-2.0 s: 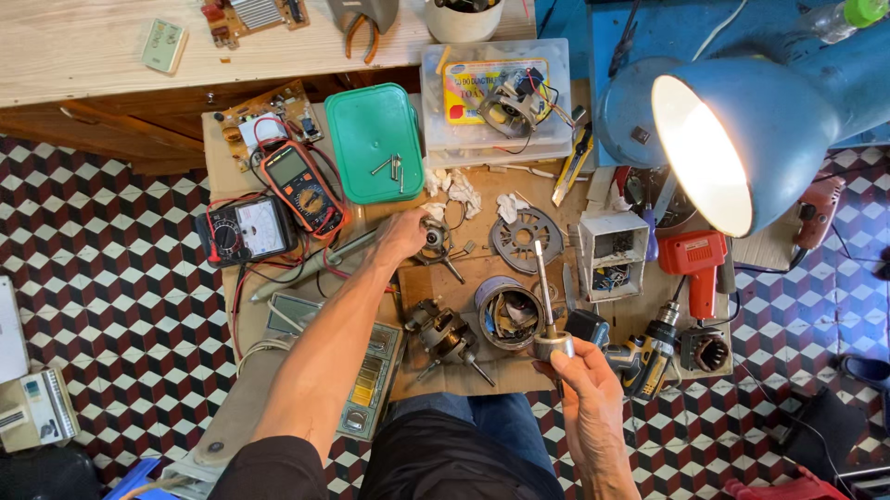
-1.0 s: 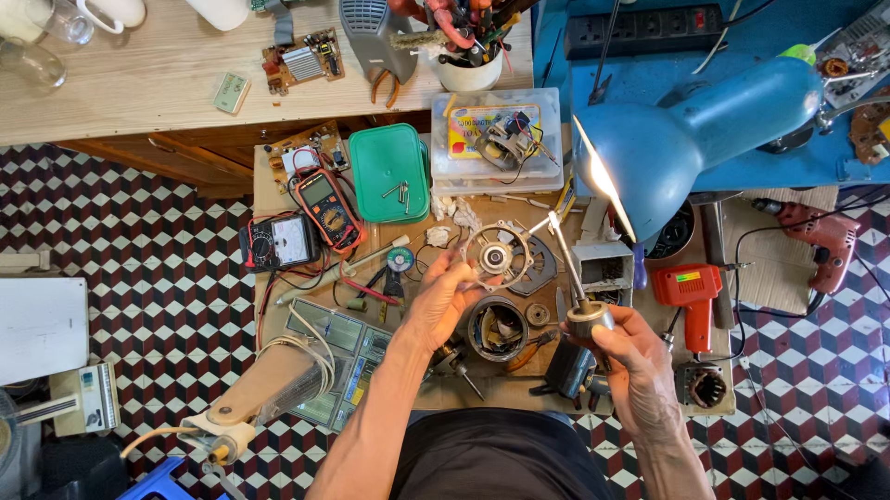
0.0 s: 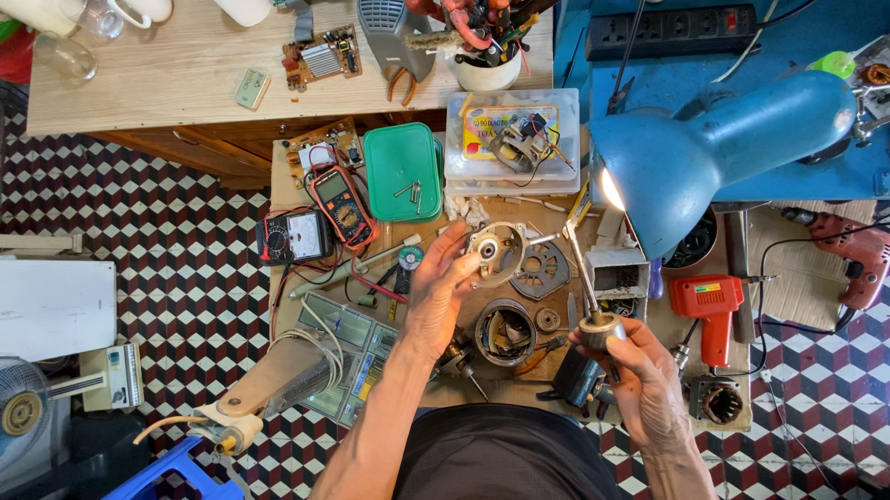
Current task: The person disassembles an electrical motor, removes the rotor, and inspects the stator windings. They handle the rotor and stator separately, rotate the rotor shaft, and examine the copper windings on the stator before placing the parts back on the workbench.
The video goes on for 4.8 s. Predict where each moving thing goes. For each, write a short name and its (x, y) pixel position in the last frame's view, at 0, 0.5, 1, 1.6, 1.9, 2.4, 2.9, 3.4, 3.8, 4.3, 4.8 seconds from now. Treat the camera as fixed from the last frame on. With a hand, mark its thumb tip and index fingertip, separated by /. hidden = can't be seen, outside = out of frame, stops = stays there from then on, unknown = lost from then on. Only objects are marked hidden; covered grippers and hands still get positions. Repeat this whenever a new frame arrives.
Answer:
metal rotor with steel shaft: (601, 331) (595, 328) (592, 330) (591, 329) (589, 328) (588, 328) (586, 326) (585, 324) (564, 327) (543, 320) (542, 316)
round metal motor end cap: (492, 253) (473, 253) (468, 256) (479, 264) (481, 266) (481, 262) (489, 263) (488, 262) (463, 244) (467, 251) (457, 250)
left hand: (475, 259)/(465, 224) (447, 244)/(466, 235) (492, 285)/(444, 204) (511, 285)/(455, 206) (513, 291)/(456, 206) (511, 291)/(458, 205) (511, 299)/(472, 229) (512, 298)/(466, 224) (426, 222)/(444, 222) (447, 233)/(447, 226) (467, 247)/(435, 224)
right hand: (615, 339)/(603, 322) (612, 338)/(599, 319) (606, 338)/(593, 320) (604, 337)/(592, 320) (604, 336)/(592, 320) (603, 335)/(591, 320) (600, 333)/(588, 319) (599, 333)/(587, 319) (570, 343)/(575, 319) (544, 333)/(552, 314) (538, 333)/(549, 312)

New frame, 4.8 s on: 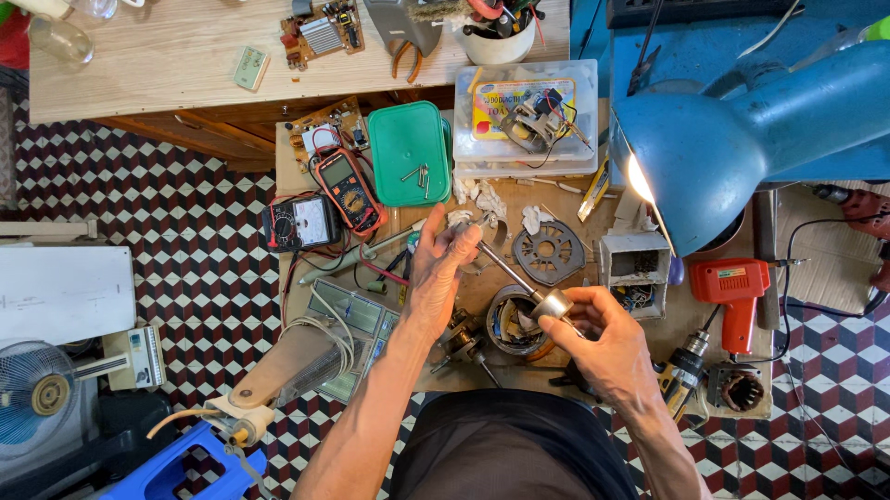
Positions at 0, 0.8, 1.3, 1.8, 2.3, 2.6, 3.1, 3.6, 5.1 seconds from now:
metal rotor with steel shaft: (551, 306) (520, 281) (514, 277) (509, 270) (518, 269) (518, 269) (531, 279) (537, 283) (468, 267)
round metal motor end cap: (463, 237) (462, 236) (458, 239) (496, 259) (500, 262) (498, 264) (514, 273) (521, 279) (467, 269)
left hand: (473, 236)/(440, 210) (463, 241)/(425, 212) (440, 228)/(426, 209) (483, 244)/(465, 219) (482, 246)/(495, 254) (476, 257)/(483, 264) (488, 269)/(496, 275) (495, 272)/(505, 279) (450, 275)/(474, 265)
right hand: (546, 323)/(559, 301) (514, 301)/(537, 268) (508, 297)/(528, 266) (510, 286)/(519, 272) (533, 265)/(525, 272) (520, 302)/(541, 248) (534, 296)/(562, 249) (545, 298)/(567, 253) (504, 315)/(514, 269)

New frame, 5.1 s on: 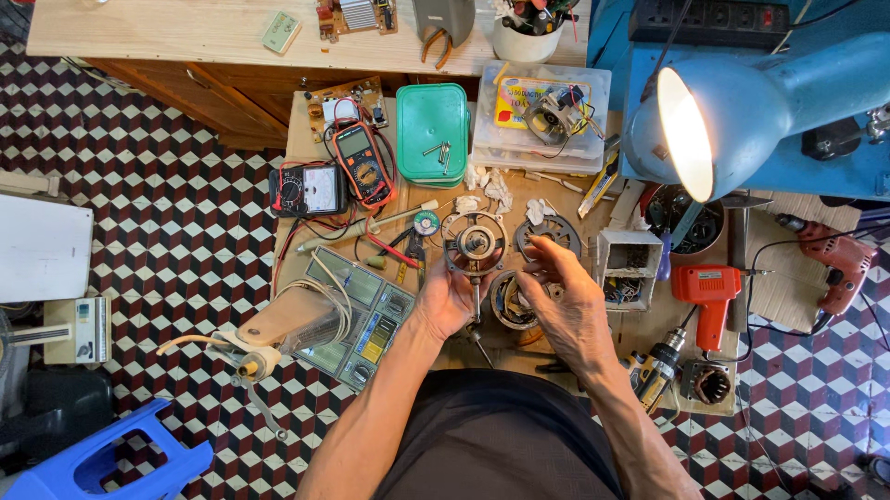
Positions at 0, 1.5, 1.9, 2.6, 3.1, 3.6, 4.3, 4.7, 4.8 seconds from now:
metal rotor with steel shaft: (476, 243) (469, 263) (460, 255) (502, 245) (508, 251) (500, 283) (441, 267) (439, 253) (446, 260)
round metal motor end cap: (474, 244) (453, 262) (455, 254) (484, 234) (489, 240) (491, 282) (427, 268) (426, 252) (431, 258)
left hand: (457, 248)/(481, 242) (428, 258)/(440, 256) (436, 260)/(460, 254) (470, 241)/(495, 237) (474, 245)/(488, 240) (474, 286)/(493, 282) (396, 260)/(431, 251) (390, 253)/(434, 240) (395, 259)/(446, 248)
right hand: (519, 281)/(534, 238) (467, 289)/(481, 245) (466, 284)/(476, 238) (506, 275)/(530, 227) (510, 279)/(542, 235) (497, 308)/(511, 267) (442, 294)/(448, 244) (438, 281)/(453, 225) (447, 290)/(463, 232)

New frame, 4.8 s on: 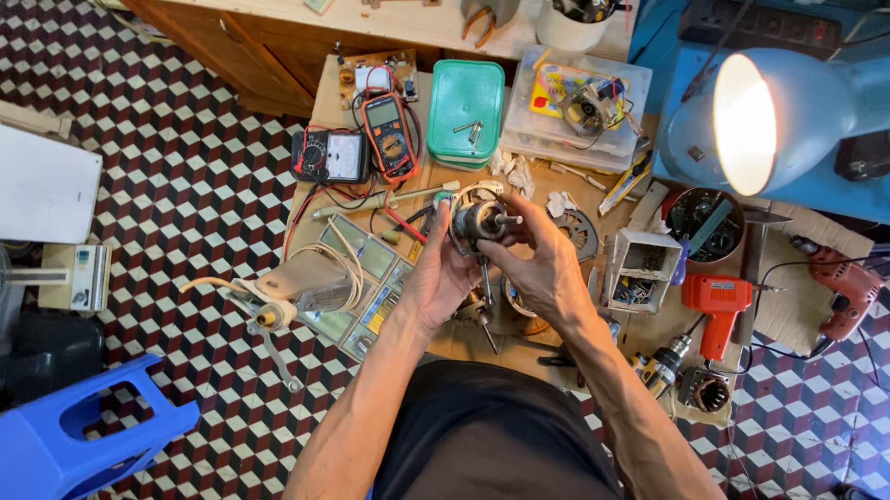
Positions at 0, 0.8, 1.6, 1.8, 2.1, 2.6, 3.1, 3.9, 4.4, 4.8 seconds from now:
metal rotor with steel shaft: (485, 221) (619, 385) (625, 494) (645, 491) (698, 468) (799, 443) (831, 430) outside outside outside
round metal motor end cap: (470, 218) (617, 385) (619, 494) (640, 492) (694, 468) (795, 443) (827, 432) outside outside outside
left hand: (437, 213)/(483, 212) (595, 342)/(621, 385) (592, 461)/(627, 497) (619, 465)/(647, 494) (689, 441)/(699, 471) (811, 416)/(794, 439) (835, 421)/(835, 434) outside outside outside
right hand: (484, 249)/(505, 194) (609, 451)/(625, 436) outside/(631, 493) outside outside outside outside outside outside outside

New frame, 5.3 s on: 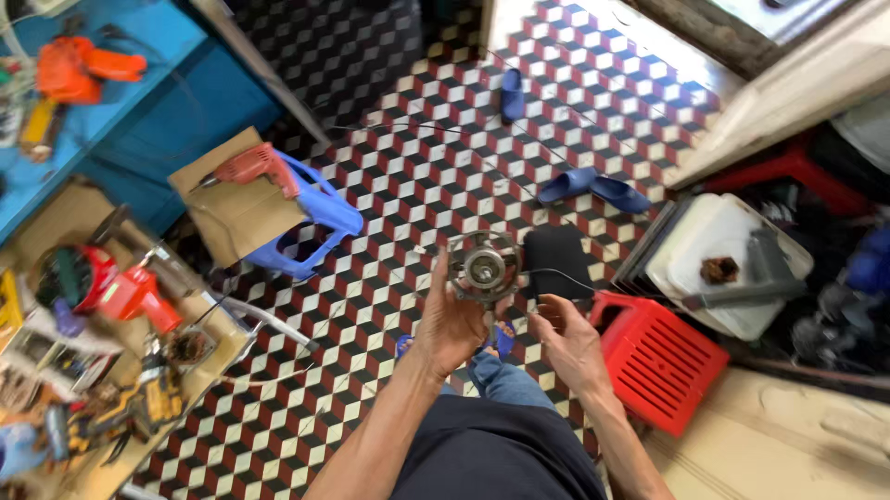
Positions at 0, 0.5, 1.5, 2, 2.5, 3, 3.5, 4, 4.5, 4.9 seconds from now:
metal rotor with steel shaft: (484, 269) (559, 266) (594, 237) (638, 177) (532, 228) (418, 318) (250, 499) outside outside outside
round metal motor end cap: (481, 268) (558, 265) (594, 237) (625, 171) (512, 229) (403, 329) outside outside outside outside
stator with copper windings: (718, 269) (718, 269) (746, 255) (715, 211) (601, 223) (451, 301) (273, 470) outside outside outside
left hand: (438, 253)/(495, 261) (526, 239)/(570, 255) (565, 216)/(596, 228) (609, 166)/(618, 169) (505, 237)/(499, 228) (386, 347)/(398, 332) outside/(242, 487) outside outside outside
right hand: (533, 317)/(540, 297) (692, 291)/(709, 284) (738, 245)/(771, 233) (777, 186)/(722, 174) (600, 239)/(599, 186) (428, 354)/(444, 259) outside/(209, 468) outside outside outside

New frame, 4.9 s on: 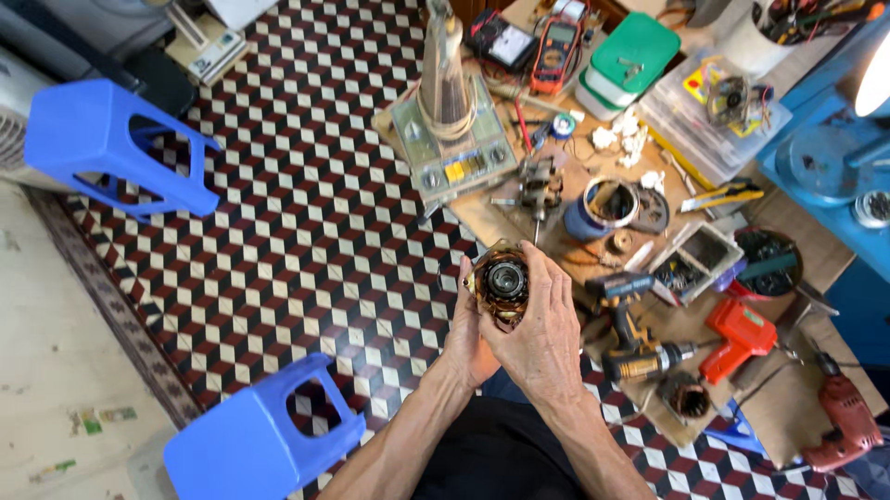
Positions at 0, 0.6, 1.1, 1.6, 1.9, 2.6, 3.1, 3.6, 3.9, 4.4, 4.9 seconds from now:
metal rotor with steel shaft: (505, 279) (539, 67) (620, 31) (651, 41) (659, 43) (651, 52) (650, 48) (648, 47) (644, 49) (642, 52) (629, 69)
round metal motor end cap: (485, 274) (527, 66) (602, 33) (626, 45) (633, 45) (626, 56) (626, 50) (628, 46) (625, 46) (619, 54) (617, 55)
stator with copper windings: (503, 282) (539, 50) (625, 15) (670, 19) (676, 22) (669, 32) (667, 31) (661, 34) (657, 36) (658, 35) (673, 14)
left hand: (462, 264)/(514, 260) (504, 64)/(542, 76) (595, 18)/(622, 38) (628, 32)/(647, 56) (636, 30)/(654, 61) (626, 41)/(642, 68) (628, 34)/(643, 65) (631, 27)/(646, 63) (630, 28)/(644, 64) (620, 36)/(636, 67) (617, 31)/(637, 64)
right hand: (482, 308)/(533, 241) (515, 84)/(586, 21) (600, 34)/(664, 6) (638, 29)/(704, 18) (645, 28)/(708, 23) (641, 33)/(696, 37) (637, 34)/(698, 37) (629, 39)/(695, 38) (626, 40)/(689, 42) (629, 37)/(687, 41) (639, 13)/(702, 17)

